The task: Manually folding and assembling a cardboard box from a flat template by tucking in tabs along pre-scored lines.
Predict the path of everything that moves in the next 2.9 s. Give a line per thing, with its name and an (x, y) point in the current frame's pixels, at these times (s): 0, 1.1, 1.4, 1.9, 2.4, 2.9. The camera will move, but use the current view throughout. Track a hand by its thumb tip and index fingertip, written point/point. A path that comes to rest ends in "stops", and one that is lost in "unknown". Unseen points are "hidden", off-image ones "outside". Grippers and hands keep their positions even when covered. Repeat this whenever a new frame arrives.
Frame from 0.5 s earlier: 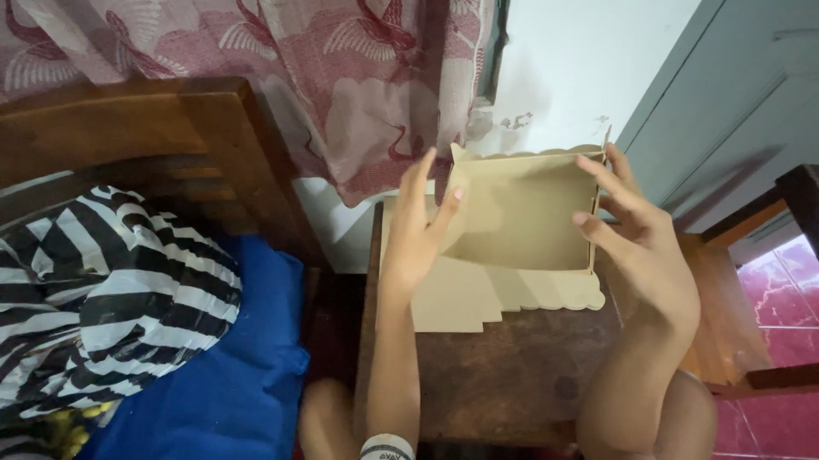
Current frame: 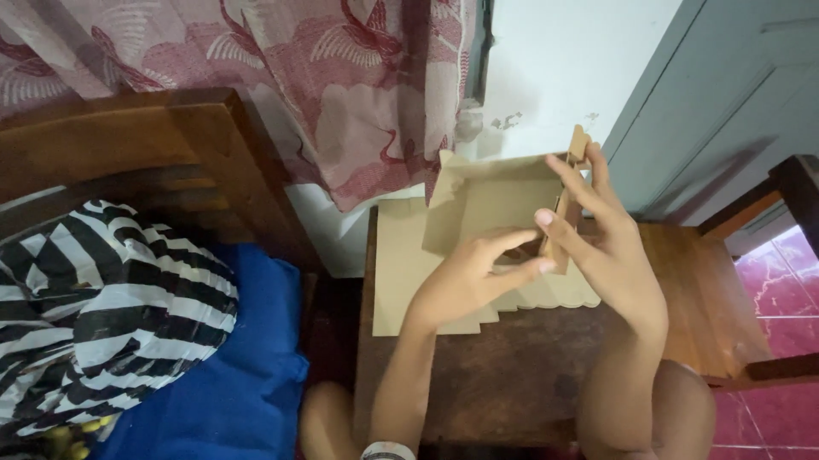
brown scalloped cardboard box: (504, 204) (503, 191) (500, 180) (474, 178) (480, 197) (492, 190)
left hand: (552, 263)/(554, 260) (519, 228)/(527, 239) (517, 223)/(517, 240) (508, 211)/(498, 238) (510, 210)/(515, 221) (511, 218)/(511, 206)
right hand: (538, 218)/(540, 162) (541, 215)/(548, 147) (551, 230)/(551, 144) (537, 209)/(505, 189) (535, 218)/(521, 195) (528, 230)/(534, 205)

